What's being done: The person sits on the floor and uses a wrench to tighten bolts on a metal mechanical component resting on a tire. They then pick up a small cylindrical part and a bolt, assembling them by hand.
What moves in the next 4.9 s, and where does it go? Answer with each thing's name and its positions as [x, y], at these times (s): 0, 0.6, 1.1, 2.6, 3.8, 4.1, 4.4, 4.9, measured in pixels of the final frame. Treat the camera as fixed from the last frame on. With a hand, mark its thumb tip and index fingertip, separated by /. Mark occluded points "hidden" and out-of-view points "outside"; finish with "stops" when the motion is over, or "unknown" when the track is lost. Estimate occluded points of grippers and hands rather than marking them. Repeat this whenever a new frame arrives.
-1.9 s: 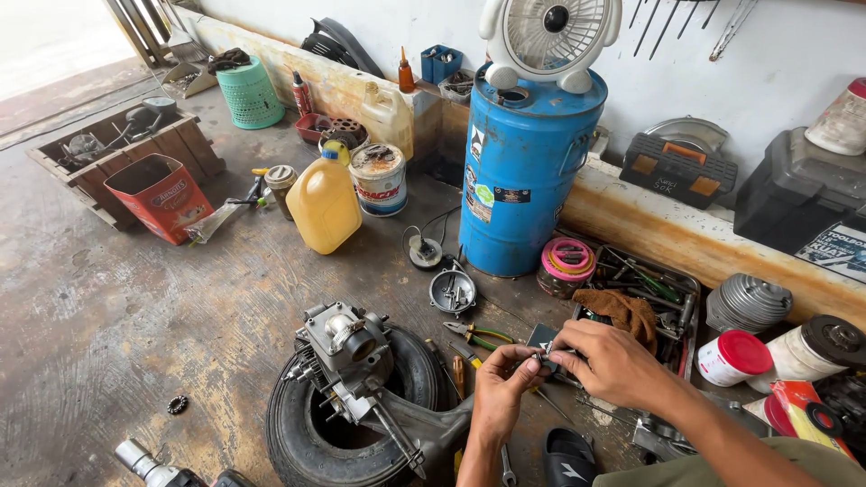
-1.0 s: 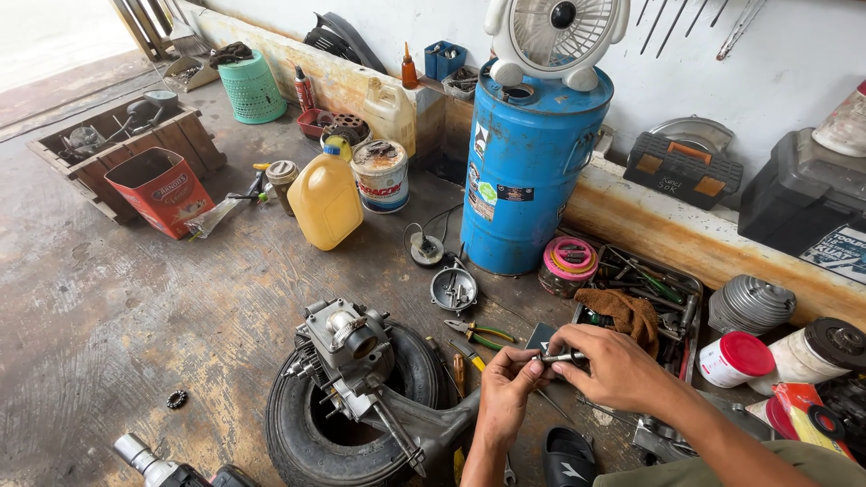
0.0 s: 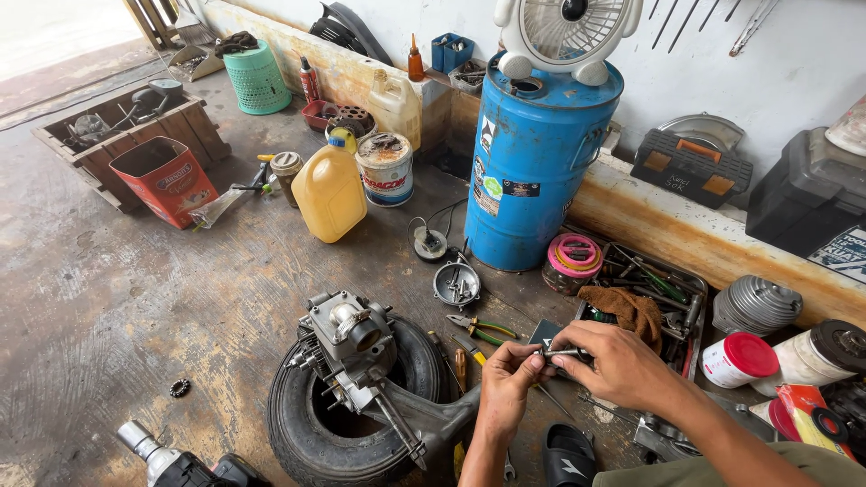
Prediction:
metal stud bolt with nuts: [559, 352] [557, 351] [552, 345] [548, 344] [538, 349] [537, 352] [541, 356] [537, 359]
left hand: [540, 360]/[540, 353] [536, 357]/[535, 350] [528, 351]/[528, 347] [530, 356]/[529, 340] [536, 358]/[524, 340] [543, 362]/[532, 343] stops
right hand: [559, 361]/[560, 349] [563, 363]/[557, 348] [571, 356]/[558, 341] [564, 352]/[559, 333] [563, 354]/[550, 336] [556, 358]/[545, 349] [551, 364]/[546, 353] [550, 369]/[540, 355]

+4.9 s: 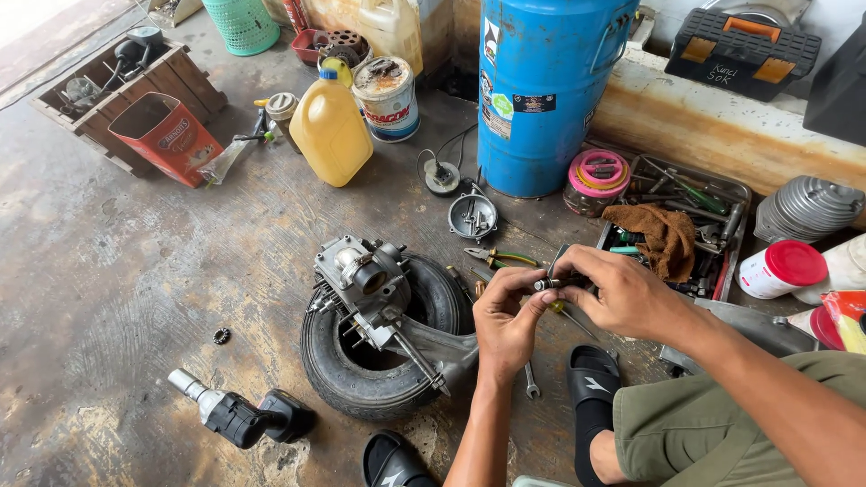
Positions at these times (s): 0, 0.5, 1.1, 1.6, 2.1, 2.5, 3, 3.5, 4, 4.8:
left hand: [555, 292]/[544, 273] [551, 288]/[539, 271] [537, 286]/[529, 267] [530, 283]/[531, 264] [530, 282]/[534, 267] [539, 283]/[541, 268] [530, 274]/[531, 257] [530, 271]/[523, 249] [529, 283]/[535, 256] [535, 288]/[539, 281]
right hand: [565, 292]/[555, 278] [565, 286]/[552, 285] [564, 287]/[557, 281] [569, 283]/[560, 277] [568, 283]/[559, 277] [574, 284]/[563, 285] [557, 291]/[552, 291] [562, 283]/[552, 291] [565, 290]/[560, 291] [563, 292]/[557, 299]

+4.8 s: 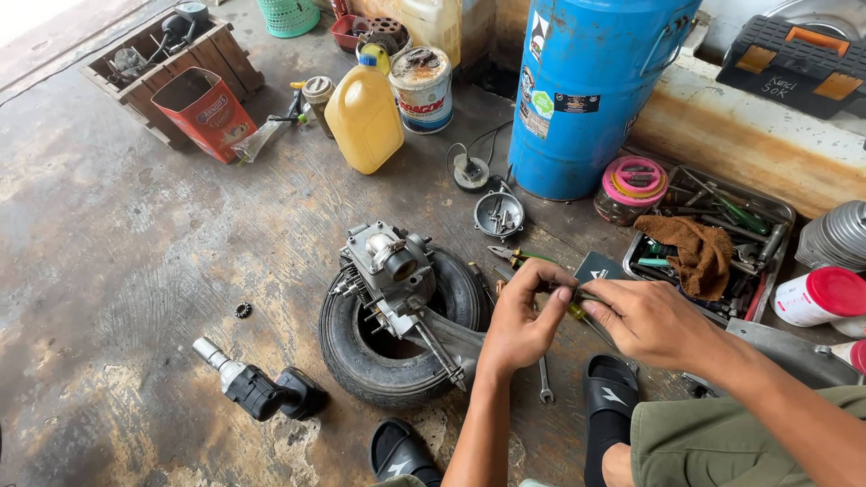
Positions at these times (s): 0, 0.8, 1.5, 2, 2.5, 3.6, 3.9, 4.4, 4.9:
metal stud bolt with nuts: [578, 289] [589, 288] [589, 287] [581, 278] [590, 276] [574, 286] [575, 288] [579, 288] [582, 289]
left hand: [568, 292]/[573, 284] [568, 286]/[562, 281] [565, 281]/[563, 275] [553, 281]/[550, 274] [553, 277]/[562, 277] [567, 294]/[567, 268] [576, 299]/[567, 258] [567, 287]/[579, 278] [565, 284]/[571, 288]
right hand: [595, 298]/[588, 305] [590, 305]/[593, 276] [596, 305]/[590, 266] [603, 293]/[607, 280] [615, 286]/[606, 271] [600, 291]/[592, 284] stops

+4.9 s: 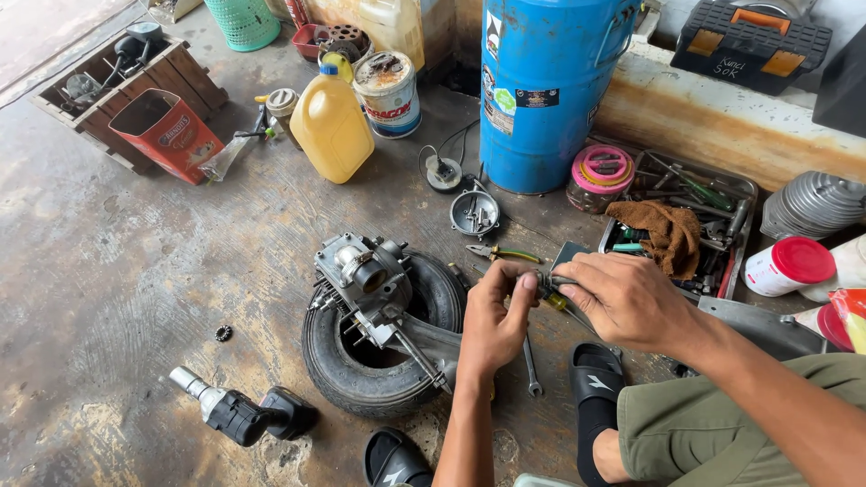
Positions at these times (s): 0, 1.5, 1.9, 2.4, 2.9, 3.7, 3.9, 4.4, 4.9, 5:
left hand: [530, 276]/[538, 280] [542, 286]/[544, 273] [541, 289]/[542, 275] [541, 291]/[541, 274] [539, 286]/[543, 276] [542, 286]/[540, 259] [547, 286]/[552, 272] [554, 289]/[549, 266] [546, 285]/[543, 269] [546, 285]/[542, 268]

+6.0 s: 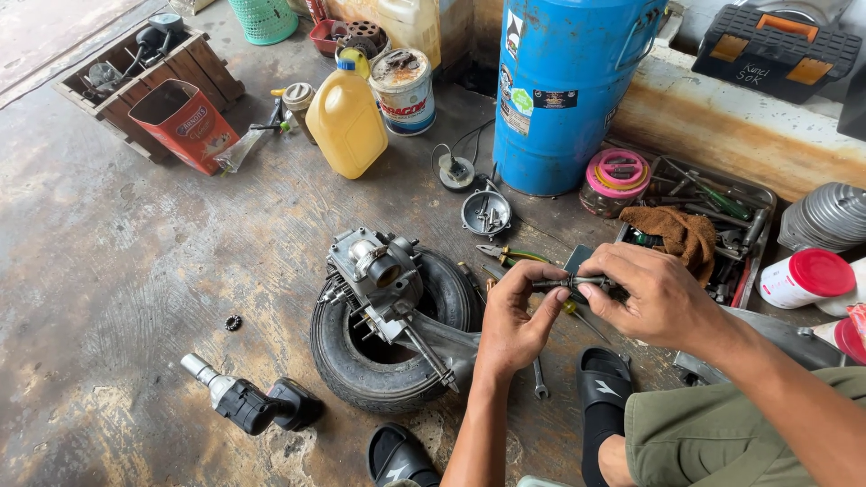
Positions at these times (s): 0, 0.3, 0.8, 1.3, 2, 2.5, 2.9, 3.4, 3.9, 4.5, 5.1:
metal stud bolt with nuts: [570, 281] [568, 283] [571, 284] [569, 288] [570, 283] [569, 283] [571, 286] [569, 288] [575, 287] [583, 290] [585, 291]
left hand: [565, 296]/[562, 277] [567, 289]/[564, 276] [569, 290]/[568, 277] [576, 304]/[565, 261] [575, 291]/[570, 271] [581, 292]/[571, 272] [584, 291]/[573, 275] [586, 293]/[578, 279] [585, 299]/[574, 283] [591, 303]/[579, 286] [593, 303]/[579, 288]
right hand: [590, 290]/[588, 275] [588, 286]/[582, 279] [590, 290]/[582, 280] [585, 295]/[578, 285] [590, 285]/[582, 276] [591, 283]/[584, 277] [592, 284]/[585, 281] [590, 287]/[574, 280] [599, 294]/[585, 274] [606, 297]/[606, 283] [609, 296]/[609, 279]

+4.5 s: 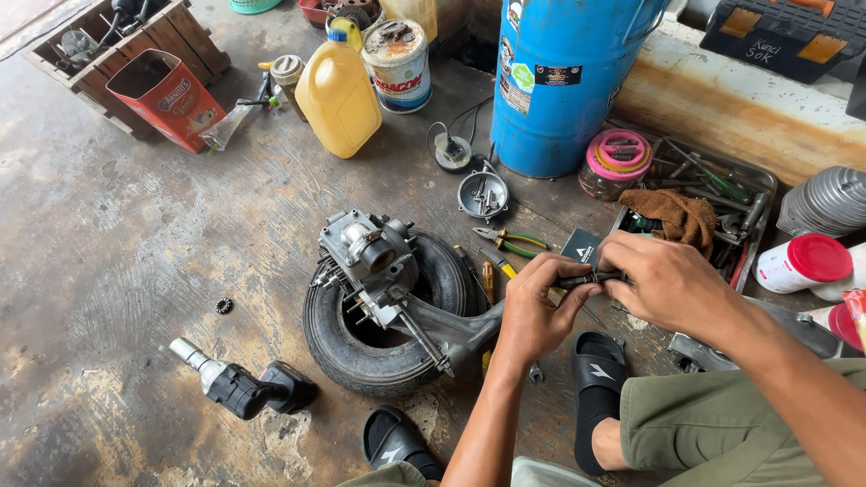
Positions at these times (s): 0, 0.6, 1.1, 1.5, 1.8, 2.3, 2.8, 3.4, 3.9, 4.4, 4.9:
right hand: [610, 284]/[611, 270] [613, 284]/[615, 265] [609, 287]/[600, 269] [612, 288]/[609, 273] [611, 288]/[617, 274] [610, 286]/[610, 277] [612, 288]/[596, 269] [609, 290]/[596, 270] [613, 290]/[590, 264] [610, 291]/[615, 273] [608, 296]/[600, 284]

